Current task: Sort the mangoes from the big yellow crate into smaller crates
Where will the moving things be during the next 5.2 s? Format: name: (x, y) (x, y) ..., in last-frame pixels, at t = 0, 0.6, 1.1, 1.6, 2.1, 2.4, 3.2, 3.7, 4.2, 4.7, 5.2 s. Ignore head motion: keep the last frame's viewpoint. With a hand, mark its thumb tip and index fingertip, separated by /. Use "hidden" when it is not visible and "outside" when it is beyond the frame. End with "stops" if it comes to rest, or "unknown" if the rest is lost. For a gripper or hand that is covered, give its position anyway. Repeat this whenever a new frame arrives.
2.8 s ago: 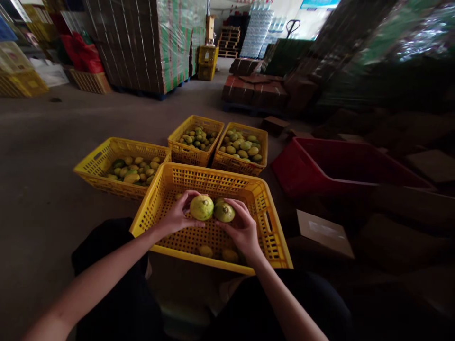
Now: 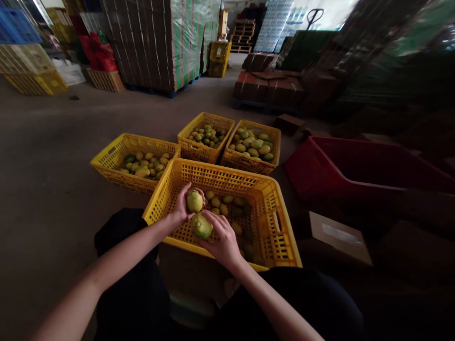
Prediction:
large yellow-green mango: (203, 226) (216, 215) (215, 215) (221, 215) (232, 211) (230, 211) (233, 217) (233, 220) (232, 221) (238, 213) (228, 215)
small yellow-green mango: (194, 200) (197, 211) (195, 208) (204, 207) (200, 200) (201, 207) (198, 206) (198, 204) (198, 205) (195, 203) (198, 204)
left hand: (192, 183)/(200, 193) (198, 190)/(202, 204) (196, 189)/(200, 199) (200, 198)/(208, 203) (200, 189)/(205, 191) (199, 192)/(203, 196) (198, 195)/(206, 197) (196, 195)/(204, 197) (196, 196)/(204, 198) (193, 194)/(200, 197) (197, 195)/(207, 196)
right hand: (198, 236)/(199, 213) (210, 223)/(216, 204) (206, 226)/(215, 205) (222, 206)/(216, 210) (235, 202)/(233, 199) (236, 200)/(232, 200) (237, 206)/(232, 206) (237, 208)/(232, 209) (236, 209)/(231, 211) (239, 199)/(235, 200) (232, 200)/(226, 203)

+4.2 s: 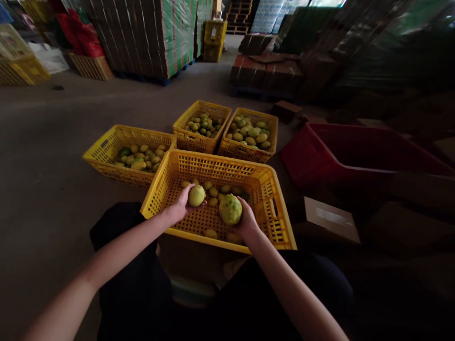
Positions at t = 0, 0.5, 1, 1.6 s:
large yellow-green mango: (230, 209) (235, 201) (226, 203) (226, 205)
right hand: (233, 197)/(229, 199) (236, 187)/(232, 189) (230, 189)/(224, 192) (231, 185)/(221, 194)

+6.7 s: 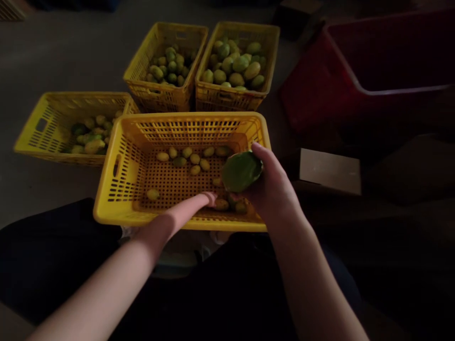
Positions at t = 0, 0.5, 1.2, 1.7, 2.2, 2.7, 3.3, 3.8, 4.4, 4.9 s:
dark green mango: (241, 171) (259, 163) (229, 166) (177, 165) (173, 167) (171, 169) (178, 172) (170, 174) (159, 177) (154, 182)
large wrinkled yellow mango: (221, 204) (207, 180) (187, 147) (127, 171) (98, 189) (93, 194) (132, 174) (137, 179) (153, 177) (166, 190)
right hand: (251, 142)/(232, 150) (279, 129)/(251, 141) (225, 144)/(222, 148) (162, 183)/(181, 162) (159, 182)/(170, 150) (157, 190)/(172, 153) (180, 156)/(171, 172) unknown

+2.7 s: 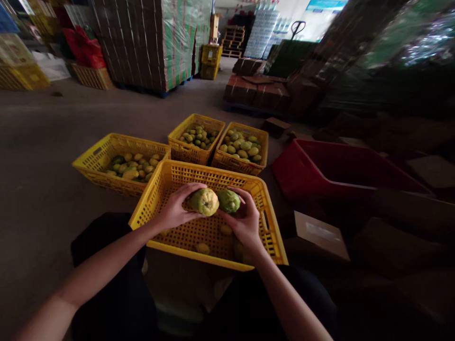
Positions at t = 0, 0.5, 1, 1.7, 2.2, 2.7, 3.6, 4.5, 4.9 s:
dark green mango: (228, 200) (215, 206) (211, 206) (206, 206) (204, 208) (196, 192) (200, 196) stops
large wrinkled yellow mango: (204, 201) (196, 199) (199, 202) (215, 203) (226, 211) (230, 196) (224, 198) (224, 199) (220, 203)
left hand: (206, 215)/(207, 188) (192, 188)/(203, 198) (199, 194)/(206, 201) (204, 200)/(208, 195) (210, 221)/(210, 203) (204, 201)/(199, 183) (205, 209)/(206, 187) (196, 190)/(198, 191) (193, 191)/(200, 190)
right hand: (216, 211)/(229, 191) (218, 195)/(209, 205) unknown

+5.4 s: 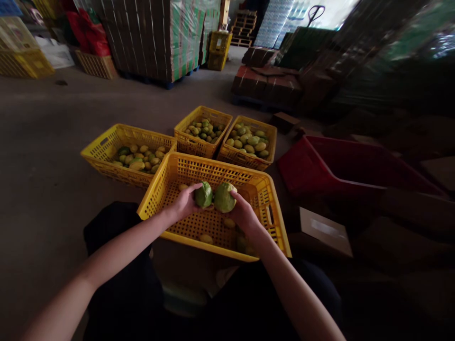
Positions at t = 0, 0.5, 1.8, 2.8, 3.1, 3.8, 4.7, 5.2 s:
dark green mango: (203, 194) (194, 190) (199, 194) (208, 187) (206, 185) (198, 192) (190, 186) (194, 193)
large wrinkled yellow mango: (225, 197) (226, 202) (229, 202) (230, 193) (233, 190) (217, 196) (225, 204) (229, 201)
left hand: (202, 186)/(206, 186) (191, 181)/(201, 183) (195, 185)/(206, 191) (214, 200)/(212, 177) (207, 188)/(201, 180) (194, 180)/(204, 181) (187, 178)/(196, 178) (191, 188)/(197, 183)
right hand: (228, 190)/(222, 191) (228, 191)/(227, 191) (233, 192)/(224, 196) (219, 203)/(236, 184) (227, 204)/(237, 184) (222, 200)/(220, 194) (230, 192)/(223, 194) (234, 189)/(228, 192)

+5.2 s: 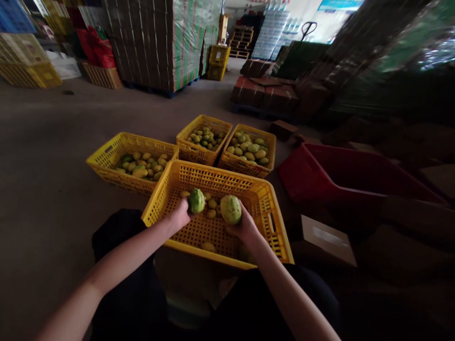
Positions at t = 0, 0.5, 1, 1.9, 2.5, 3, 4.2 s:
dark green mango: (196, 201) (196, 205) (190, 223) (188, 219) (189, 216) (189, 230) (191, 208)
large wrinkled yellow mango: (230, 209) (225, 216) (224, 237) (222, 232) (219, 229) (225, 245) (227, 236)
left hand: (193, 196)/(199, 191) (191, 196)/(199, 195) (189, 208)/(194, 212) (183, 207)/(189, 211) (184, 207)/(192, 208) (192, 212)/(198, 222) (191, 186)/(196, 185)
right hand: (235, 197)/(229, 200) (229, 203)/(224, 206) (228, 219)/(221, 228) (232, 221)/(223, 222) (226, 222)/(221, 221) (231, 223)/(221, 231) (233, 224)/(227, 221)

